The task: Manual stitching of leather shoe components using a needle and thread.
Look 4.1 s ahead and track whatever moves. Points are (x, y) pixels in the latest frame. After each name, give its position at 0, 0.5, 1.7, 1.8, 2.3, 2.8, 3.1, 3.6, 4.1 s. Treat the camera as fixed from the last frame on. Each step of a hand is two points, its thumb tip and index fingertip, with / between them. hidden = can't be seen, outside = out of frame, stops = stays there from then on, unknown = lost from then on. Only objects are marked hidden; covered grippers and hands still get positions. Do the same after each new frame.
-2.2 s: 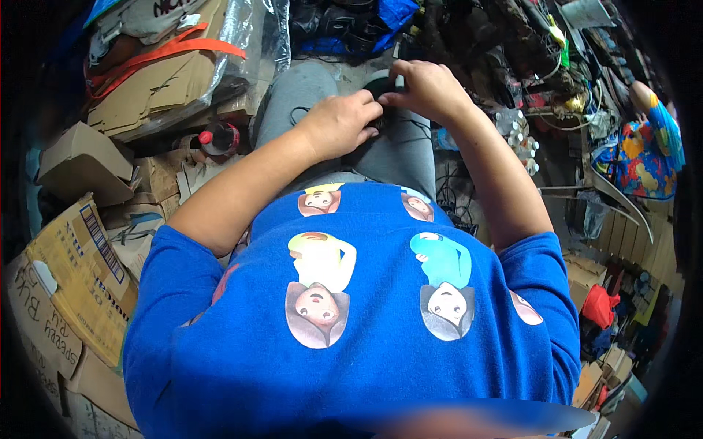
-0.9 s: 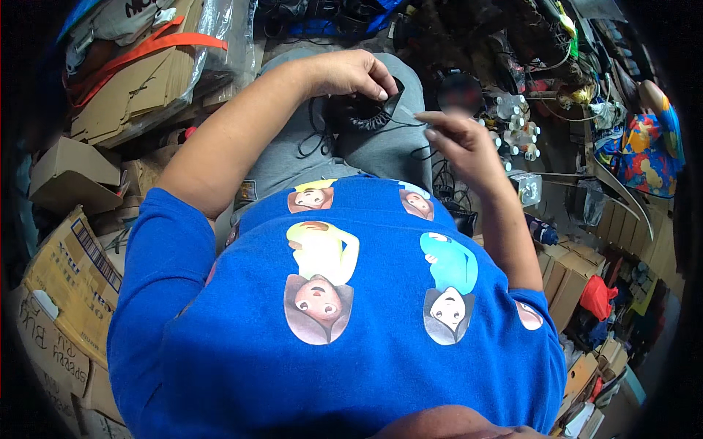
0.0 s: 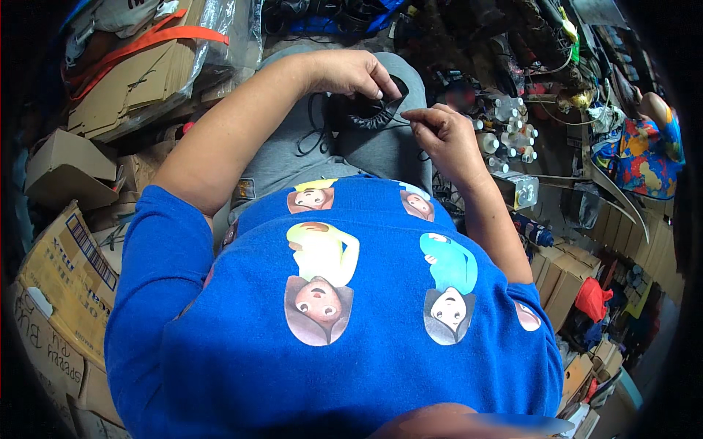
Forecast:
black leather shoe upper: (367, 106) (367, 105) (372, 99) (370, 98) (372, 100) (373, 101) (375, 100) (379, 96) (373, 92)
metal sewing needle: hidden hidden (367, 109) (363, 104) (375, 104) (382, 106) (375, 105) (389, 102) (409, 98)
metal sewing needle: (391, 103) (389, 102) (383, 101) (383, 101) (388, 102) (388, 103) (388, 101) (382, 100) (375, 98)
left hand: (377, 99)/(398, 98) (386, 99)/(399, 97) (340, 106)/(356, 99) (343, 102)/(353, 97) (355, 100)/(369, 96) (362, 101)/(378, 98) (359, 105)/(376, 99) (381, 99)/(380, 92) (360, 99)/(356, 94)
right hand: (417, 129)/(408, 118) (411, 125)/(403, 111) (406, 131)/(393, 112) (406, 131)/(393, 112) (420, 117)/(397, 106) (413, 117)/(395, 105) (407, 119)/(396, 105) (396, 102)/(396, 97) (411, 116)/(417, 110)

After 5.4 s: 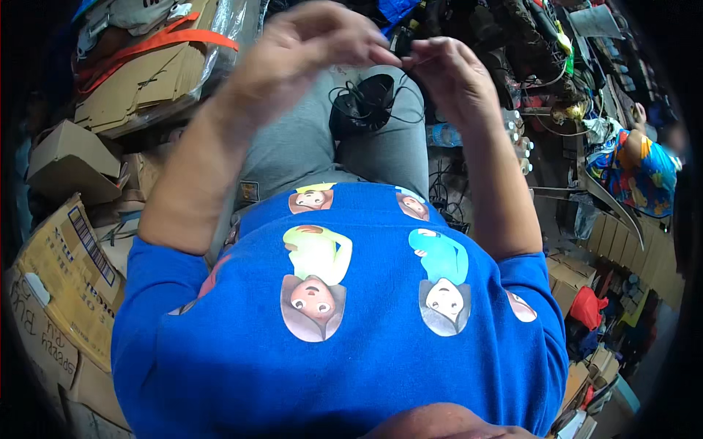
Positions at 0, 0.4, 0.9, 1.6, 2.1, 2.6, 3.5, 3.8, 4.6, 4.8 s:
black leather shoe upper: (364, 104) (364, 104) (364, 104) (370, 112) (366, 113) (368, 107) (367, 108) (367, 108) (369, 121) (369, 123)
black stitching thread: (395, 97) (383, 108) (406, 111) (398, 116) (390, 107) (318, 95) (395, 113) (411, 118) (399, 122) (401, 139)
left hand: (344, 41)/(355, 49) (112, 95)/(107, 90) (356, 100)/(364, 81) (383, 111)/(391, 106) (367, 92)/(380, 90) (284, 43)/(281, 33) (300, 29)/(299, 56) (350, 112)/(345, 100) (393, 115)/(392, 103) (397, 119)/(394, 111)
right hand: (453, 42)/(428, 44) (512, 153)/(512, 147) (430, 117)/(424, 103) (405, 125)/(401, 115) (404, 114)/(394, 111) (393, 113)/(393, 109) (463, 105)/(456, 121) (425, 106)/(424, 74) (397, 132)/(407, 139) (408, 146)/(423, 155)

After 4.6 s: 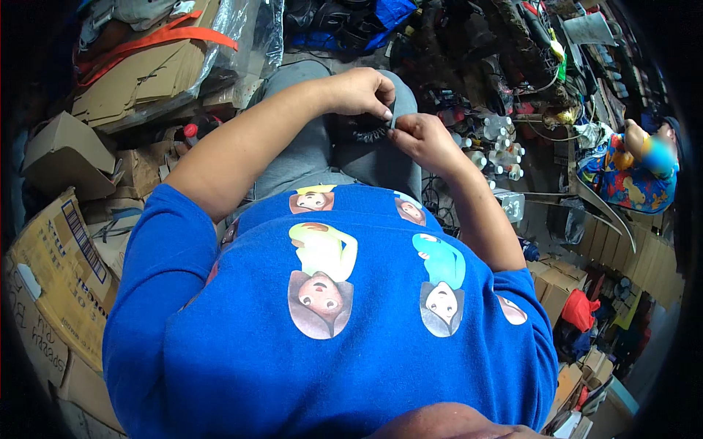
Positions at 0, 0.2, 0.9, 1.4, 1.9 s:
black stitching thread: (392, 125) (395, 142) (387, 137) stops
left hand: (387, 118)/(385, 107) (391, 123)/(388, 114) (376, 114)/(387, 113) stops
right hand: (390, 135)/(400, 142) (401, 148)/(415, 158) (417, 141)/(405, 126) (411, 139)/(404, 130) (409, 139)/(403, 130)

